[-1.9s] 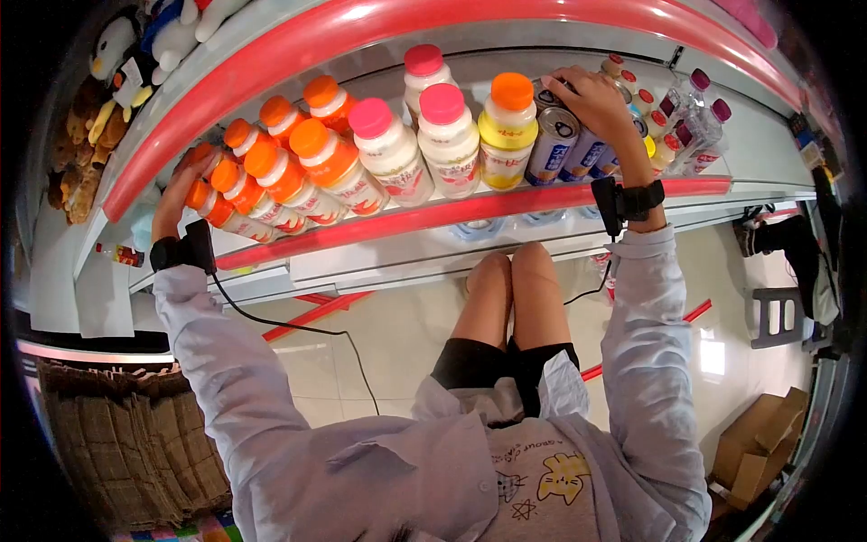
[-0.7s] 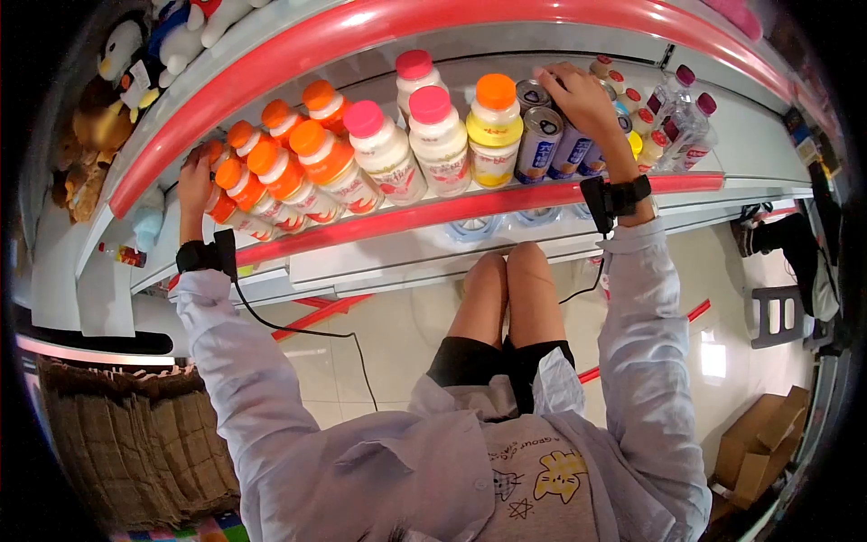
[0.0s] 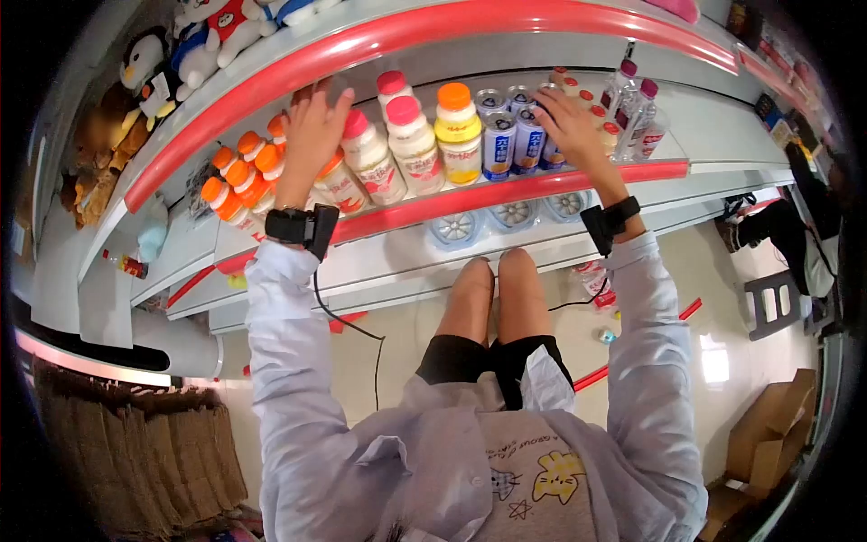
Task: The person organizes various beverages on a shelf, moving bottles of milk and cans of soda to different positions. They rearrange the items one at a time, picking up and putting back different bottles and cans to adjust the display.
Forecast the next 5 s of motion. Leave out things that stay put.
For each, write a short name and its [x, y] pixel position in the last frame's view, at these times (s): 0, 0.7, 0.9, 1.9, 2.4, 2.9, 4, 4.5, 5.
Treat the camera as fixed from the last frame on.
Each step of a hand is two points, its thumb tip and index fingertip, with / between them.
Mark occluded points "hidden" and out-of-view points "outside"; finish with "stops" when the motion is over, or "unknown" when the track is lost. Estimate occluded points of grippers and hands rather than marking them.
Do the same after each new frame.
left hand: [350, 99]/[329, 85] [422, 86]/[413, 79] stops
right hand: [539, 114]/[536, 93] [539, 113]/[533, 95] [540, 112]/[533, 96] [540, 111]/[532, 95] [540, 110]/[534, 95] [541, 108]/[535, 93] [657, 146]/[674, 131] [660, 145]/[671, 128] [677, 151]/[687, 135]

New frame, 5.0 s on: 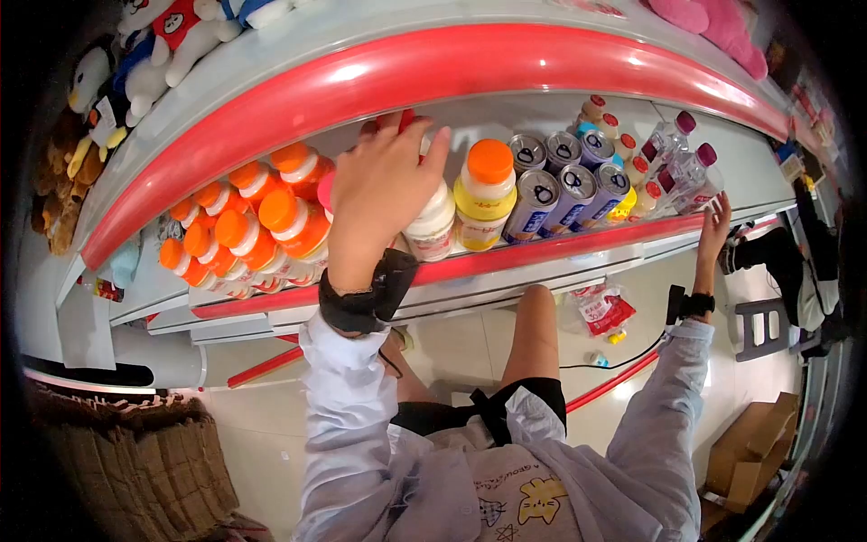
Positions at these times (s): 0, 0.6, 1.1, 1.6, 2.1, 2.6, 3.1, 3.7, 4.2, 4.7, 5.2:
left hand: [441, 139]/[425, 127] [367, 193]/[370, 164] [395, 191]/[388, 165] [499, 115]/[474, 105] [496, 125]/[471, 136] [499, 121]/[473, 133] [499, 121]/[470, 135] [494, 123]/[471, 130] stops
right hand: [708, 209]/[721, 193] [512, 180]/[500, 137] [625, 166]/[628, 137] [674, 215]/[684, 197] [682, 176]/[710, 167] [694, 175]/[722, 166] [694, 176]/[723, 166] [667, 126]/[688, 108] [683, 126]/[695, 109] [693, 126]/[709, 115] [696, 127]/[710, 119]

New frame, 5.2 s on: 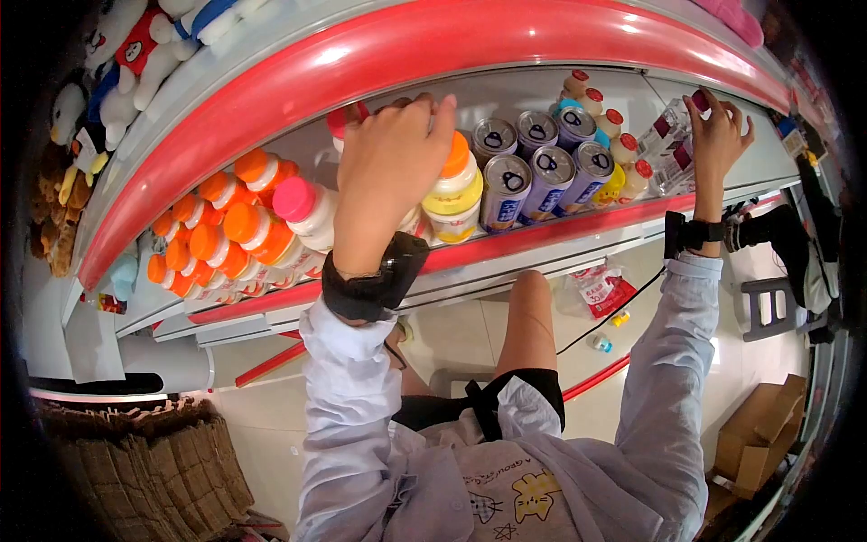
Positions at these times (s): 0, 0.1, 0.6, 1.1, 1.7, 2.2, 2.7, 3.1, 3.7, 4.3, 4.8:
small yogurt drink bottle with red cap: [635, 179] [635, 179] [635, 179] [635, 179] [635, 179] [635, 179] [643, 179] [656, 180] stops
small yogurt drink bottle with red cap: [623, 149] [623, 149] [623, 149] [623, 149] [623, 149] [623, 149] [623, 149] [623, 149] [624, 149] [639, 155] [641, 154]
right hand: [689, 99]/[704, 90] [689, 100]/[702, 89] [690, 100]/[702, 86] [702, 132]/[682, 109] [669, 151]/[647, 140] [665, 166]/[647, 155] [650, 173]/[656, 157] [668, 175]/[672, 158] [628, 145]/[636, 133] [653, 150]/[657, 132] [665, 166]/[668, 146]

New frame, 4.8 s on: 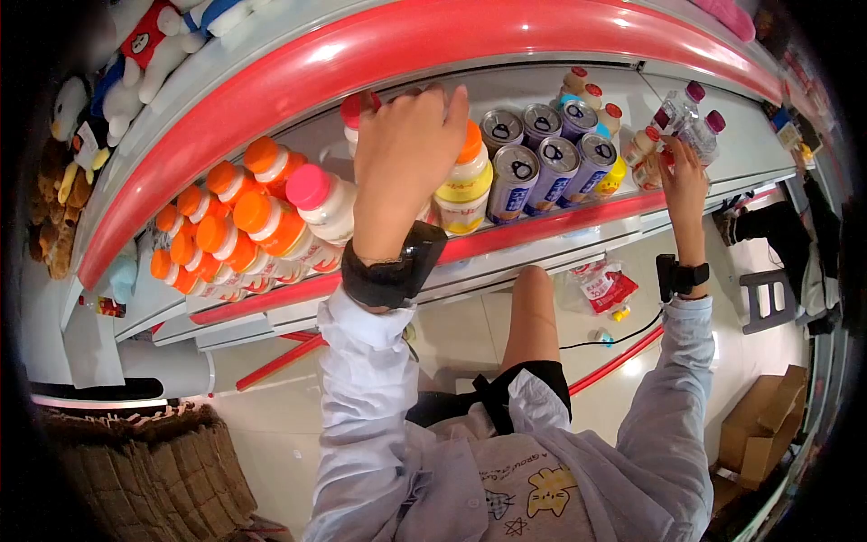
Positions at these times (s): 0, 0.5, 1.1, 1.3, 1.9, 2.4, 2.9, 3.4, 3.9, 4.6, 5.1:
small yogurt drink bottle with red cap: [608, 118] [608, 118] [611, 117] [621, 121] [627, 125] [627, 127] [627, 123] [626, 125] [631, 120] stops
small yogurt drink bottle with red cap: [591, 96] [591, 96] [591, 96] [591, 96] [591, 96] [591, 96] [591, 96] [591, 96] [591, 96] [591, 96] [614, 126]
right hand: [663, 157]/[666, 137] [665, 161]/[664, 146] [613, 113]/[618, 103] [628, 111]/[634, 104] [640, 119]/[642, 104] [642, 120]/[642, 107] [645, 121]/[643, 101] [645, 123]/[641, 102] [616, 133]/[609, 114] [602, 99]/[600, 83] [622, 122]/[622, 108]

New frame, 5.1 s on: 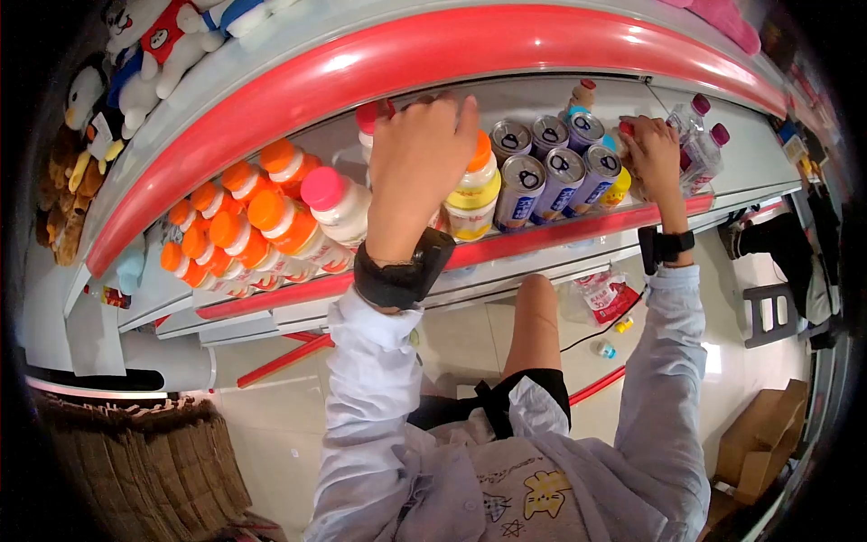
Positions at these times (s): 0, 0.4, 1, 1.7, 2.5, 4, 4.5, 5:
small yogurt drink bottle with red cap: [620, 138] [641, 172] [640, 184] stops
small yogurt drink bottle with red cap: [583, 95] [583, 95] [583, 95] [591, 103] [616, 122] [641, 134] stops
right hand: [628, 134]/[628, 120] [650, 171]/[652, 153] [606, 116]/[602, 94] [597, 112]/[593, 91] [624, 121]/[622, 105] [642, 151]/[641, 130] [612, 194]/[618, 165] [605, 143]/[594, 112]

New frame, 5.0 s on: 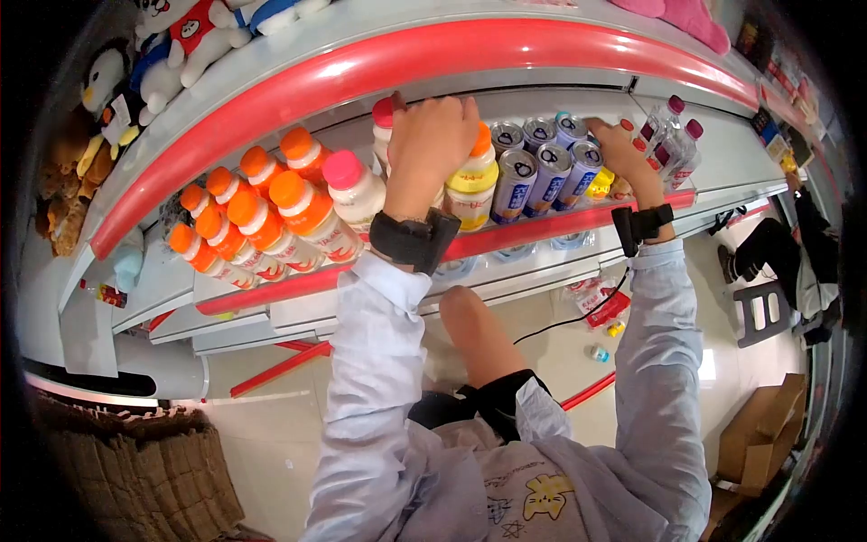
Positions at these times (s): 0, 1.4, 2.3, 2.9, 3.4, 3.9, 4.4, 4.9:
small blue bottle: [562, 117] [599, 122] [597, 120] [618, 149] [594, 105] [599, 125] [598, 130] hidden
right hand: [590, 143]/[579, 115] [598, 122]/[602, 101] [595, 123]/[604, 101] [615, 146]/[628, 130] [595, 103]/[603, 84] [598, 130]/[600, 112] [607, 142]/[592, 122] [600, 151]/[586, 128]

